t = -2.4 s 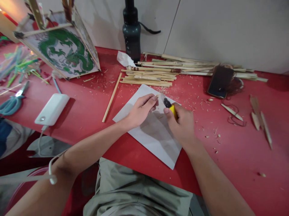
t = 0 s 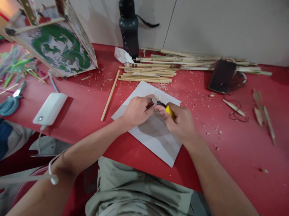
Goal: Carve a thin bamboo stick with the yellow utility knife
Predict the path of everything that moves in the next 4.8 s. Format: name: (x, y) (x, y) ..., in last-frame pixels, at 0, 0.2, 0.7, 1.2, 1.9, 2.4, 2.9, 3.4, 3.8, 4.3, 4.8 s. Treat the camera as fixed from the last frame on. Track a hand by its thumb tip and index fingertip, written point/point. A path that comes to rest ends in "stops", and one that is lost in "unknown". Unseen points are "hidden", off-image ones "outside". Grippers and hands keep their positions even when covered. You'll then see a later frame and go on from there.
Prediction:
yellow and black utility knife: (167, 109) (167, 108) (166, 106) (168, 107) (172, 104) (167, 108) (168, 106) (168, 109) (169, 108) (186, 97) (192, 92)
short carved bamboo stick: (150, 104) (150, 104) (151, 104) (150, 106) (153, 100) (152, 104) (151, 105) (153, 108) (152, 107) (156, 101) (153, 93)
left hand: (166, 106)/(152, 107) (166, 105)/(152, 108) (166, 104)/(150, 109) (166, 105)/(150, 108) (167, 100)/(149, 108) (171, 108)/(146, 111) (170, 105)/(148, 112) (171, 107)/(150, 114) (171, 109)/(148, 113) (159, 99)/(152, 109) (156, 92)/(159, 99)
right hand: (157, 111)/(170, 117) (158, 109)/(168, 116) (158, 109)/(167, 114) (159, 109)/(168, 114) (165, 104)/(171, 111) (158, 112)/(167, 116) (161, 108)/(168, 109) (160, 113)/(169, 116) (162, 109)/(167, 111) (178, 97)/(181, 103) (188, 96)/(189, 89)

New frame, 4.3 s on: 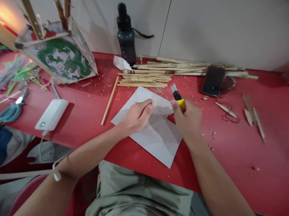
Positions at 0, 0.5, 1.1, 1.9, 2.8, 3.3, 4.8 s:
yellow and black utility knife: (180, 101) (185, 96) (164, 109) (163, 109) (164, 109) (163, 110) (166, 107)
short carved bamboo stick: (152, 105) (149, 98) (151, 102) (148, 107) (149, 105) (148, 108) (150, 107)
left hand: (154, 104)/(148, 113) (152, 97)/(155, 103) (157, 106)/(153, 110) (164, 108)/(145, 114) (164, 109)/(149, 110) (163, 109)/(146, 114) (165, 108)/(148, 115)
right hand: (172, 101)/(176, 106) (182, 100)/(183, 94) (159, 111)/(161, 113) (159, 112)/(161, 104) (158, 112)/(159, 109) (159, 112)/(160, 106) (161, 110)/(162, 104)

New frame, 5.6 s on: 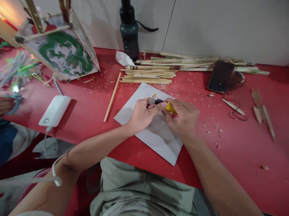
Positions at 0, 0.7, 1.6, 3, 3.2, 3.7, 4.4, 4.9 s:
yellow and black utility knife: (167, 106) (169, 106) (162, 120) (165, 128) (158, 122) (162, 129) (160, 131) (166, 116)
short carved bamboo stick: (151, 106) (154, 105) (137, 118) (143, 129) (141, 127) (142, 130) (141, 138) (141, 130)
left hand: (172, 104)/(148, 110) (172, 106)/(151, 109) (143, 118)/(143, 127) (149, 128)/(147, 142) (149, 133)/(146, 147) (141, 131)/(139, 144) (143, 140)/(142, 152) (144, 136)/(145, 146)
right hand: (163, 107)/(164, 101) (163, 107)/(166, 105) (153, 123)/(159, 122) (155, 132)/(159, 124) (154, 118)/(157, 114) (154, 132)/(157, 131) (148, 134)/(152, 125) (157, 116)/(162, 122)

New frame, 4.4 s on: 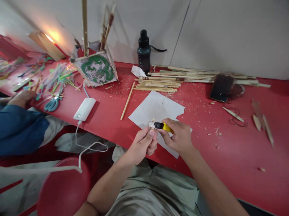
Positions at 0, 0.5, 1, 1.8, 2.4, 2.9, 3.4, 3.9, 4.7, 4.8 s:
yellow and black utility knife: (164, 127) (169, 115) (175, 129) (217, 180) (216, 179) (177, 108) (172, 111) stops
short carved bamboo stick: (151, 128) (151, 125) (159, 134) (168, 146) (160, 113) (162, 104) stops
left hand: (153, 129)/(151, 139) (153, 128)/(153, 137) (162, 136)/(159, 146) (172, 147)/(173, 152) (171, 110)/(163, 116) (173, 108)/(163, 109) (171, 106)/(164, 112) stops
right hand: (156, 128)/(159, 123) (163, 114)/(167, 120) (163, 129)/(164, 129) (226, 171)/(203, 166) (218, 170)/(205, 172) (170, 108)/(174, 112) (166, 111)/(170, 114) stops

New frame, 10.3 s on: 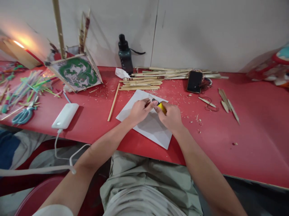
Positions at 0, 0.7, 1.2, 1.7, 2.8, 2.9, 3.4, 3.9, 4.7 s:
yellow and black utility knife: (160, 106) (160, 106) (161, 105) (161, 104) (170, 103) (169, 103) (170, 99) (184, 98) (187, 105)
short carved bamboo stick: (148, 103) (148, 103) (148, 103) (148, 102) (157, 105) (157, 105) (154, 108) (141, 99) (124, 91)
white sheet of paper: (147, 119) (147, 119) (147, 119) (147, 119) (147, 119) (147, 119) (147, 119) (147, 119) (139, 87)
left hand: (158, 101)/(147, 109) (159, 102)/(147, 108) (159, 102)/(148, 109) (156, 99)/(144, 107) (157, 106)/(154, 111) (157, 107)/(154, 113) (154, 103)/(153, 108) (137, 90)/(136, 94) (119, 84)/(118, 90)
right hand: (154, 105)/(160, 111) (154, 106)/(161, 111) (154, 106)/(161, 111) (156, 103)/(162, 109) (161, 103)/(161, 104) (161, 103)/(161, 105) (165, 101)/(166, 100) (181, 100)/(187, 90) (167, 71)/(162, 69)

